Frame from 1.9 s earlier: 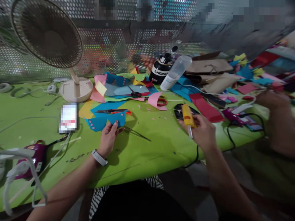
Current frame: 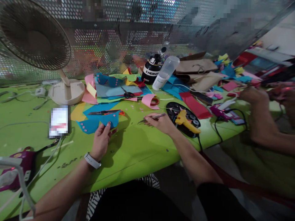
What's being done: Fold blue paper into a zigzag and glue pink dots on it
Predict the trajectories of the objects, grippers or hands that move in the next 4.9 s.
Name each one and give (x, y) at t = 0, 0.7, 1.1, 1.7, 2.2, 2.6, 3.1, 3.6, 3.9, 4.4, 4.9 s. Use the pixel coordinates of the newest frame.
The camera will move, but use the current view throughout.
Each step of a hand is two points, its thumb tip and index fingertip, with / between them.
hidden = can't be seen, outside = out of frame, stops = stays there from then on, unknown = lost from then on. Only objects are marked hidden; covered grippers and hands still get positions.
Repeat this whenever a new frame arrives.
metal tweezers: (154, 117) (158, 110) (157, 110) (157, 112) (156, 112) (157, 112) (143, 125) (135, 129) (135, 129) (136, 126) (136, 126)
small pink paper dot: hidden hidden hidden hidden hidden hidden (123, 121) (115, 125) stops
left hand: (111, 123)/(111, 124) (112, 123)/(112, 123) (112, 123)/(112, 124) (112, 123)/(113, 123) (113, 123)/(112, 123) (113, 123)/(113, 122) (112, 124)/(113, 124) (116, 127)/(113, 127) (116, 127)/(110, 129) (116, 126)/(106, 131) (116, 127)/(107, 133)
right hand: (145, 118)/(145, 120) (151, 109)/(149, 108) (150, 109)/(148, 109) (150, 110)/(149, 111) (149, 111)/(147, 111) (151, 110)/(149, 111) (133, 125)/(130, 123) (128, 128)/(124, 126) (128, 128)/(124, 126) (130, 125)/(126, 124) (129, 126)/(129, 117)

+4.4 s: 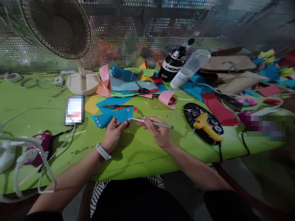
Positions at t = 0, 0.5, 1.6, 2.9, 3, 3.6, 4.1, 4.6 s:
metal tweezers: (153, 123) (152, 123) (158, 119) stops
left hand: (129, 121)/(118, 124) (129, 122)/(118, 126) (131, 123)/(128, 120) stops
right hand: (144, 121)/(140, 119) (144, 122)/(143, 113) (150, 117)/(150, 112) (151, 116)/(151, 113) (151, 115)/(152, 112) (150, 115)/(151, 114) stops

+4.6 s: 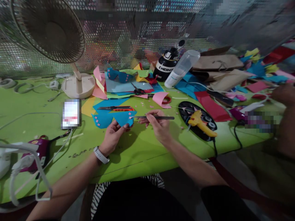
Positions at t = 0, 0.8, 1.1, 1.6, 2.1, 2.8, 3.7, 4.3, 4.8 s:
yellow hot glue gun: (201, 123) (201, 123) (201, 123) (198, 120) (194, 113) (146, 130) stops
metal tweezers: (154, 117) (153, 135) (150, 137) stops
left hand: (129, 125)/(127, 121) (124, 121)/(122, 117) (125, 121)/(123, 117) (125, 122)/(124, 118) stops
right hand: (147, 116)/(148, 115) (151, 136)/(142, 134) (181, 125)/(173, 116) (196, 127)/(201, 121) (193, 120)/(200, 114) (140, 137)/(147, 134) (140, 135)/(147, 135) stops

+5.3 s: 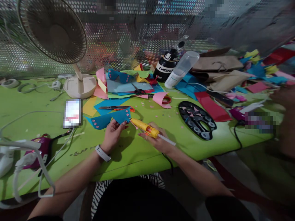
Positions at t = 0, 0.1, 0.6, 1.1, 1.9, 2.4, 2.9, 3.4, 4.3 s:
yellow hot glue gun: (146, 128) (146, 128) (150, 128) (199, 120) (201, 122) stops
metal tweezers: (150, 136) (150, 136) (150, 136) (150, 136) (152, 129) (162, 116) (168, 102) stops
right hand: (141, 133)/(147, 133) (141, 134)/(147, 133) (146, 133)/(151, 132) (194, 123)/(201, 122) (159, 132)/(156, 128) (163, 113)/(160, 116) (165, 101)/(162, 101) (162, 99)/(159, 101) (163, 101)/(160, 103)

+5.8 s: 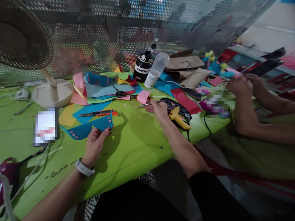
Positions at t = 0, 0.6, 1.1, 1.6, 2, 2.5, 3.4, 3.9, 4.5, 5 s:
metal tweezers: (147, 104) (147, 104) (147, 104) (145, 105) (138, 111) (132, 115) stops
small pink paper dot: hidden hidden hidden (134, 109) (123, 119) (111, 126) (111, 127) stops
left hand: (110, 129)/(108, 124) (110, 129)/(108, 125) (110, 129)/(108, 125) (110, 129)/(108, 125) (110, 130)/(109, 127) (111, 130)/(109, 126) (111, 131)/(110, 127) (111, 131)/(110, 128) stops
right hand: (150, 98)/(148, 103) (149, 98)/(147, 102) (149, 97)/(146, 102) (147, 99)/(147, 103) (139, 107)/(138, 109) (125, 114)/(126, 117) (125, 113)/(126, 116) (130, 112)/(128, 115) (128, 116)/(126, 119) (129, 114)/(127, 117)

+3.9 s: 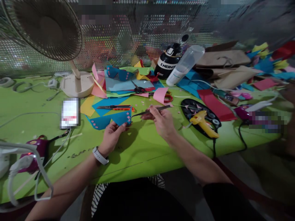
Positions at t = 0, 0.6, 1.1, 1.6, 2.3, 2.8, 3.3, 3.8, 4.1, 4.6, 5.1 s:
blue paper glasses cutout: (110, 120) (111, 120) (111, 120) (111, 120) (111, 120) (111, 120) (110, 119) (107, 119) (110, 121) (111, 122) (122, 108)
metal tweezers: (151, 111) (149, 113) (151, 113) (151, 113) (150, 114) (150, 114) (154, 118) (137, 143) stops
left hand: (128, 124)/(126, 121) (127, 124)/(126, 123) (128, 125)/(127, 123) (128, 125)/(127, 124) (126, 125)/(125, 124) (127, 125)/(126, 125) (125, 123)/(125, 122) (126, 123)/(123, 119) (128, 126)/(125, 121) (127, 125)/(125, 123) (112, 118)/(114, 113)
right hand: (150, 107)/(147, 111) (147, 112)/(144, 114) (150, 109)/(146, 112) (150, 109)/(146, 112) (149, 111)/(146, 113) (149, 112)/(146, 113) (150, 112)/(150, 117) (134, 126)/(136, 130) (131, 123)/(131, 125) (126, 120)/(126, 118) (139, 107)/(139, 106)

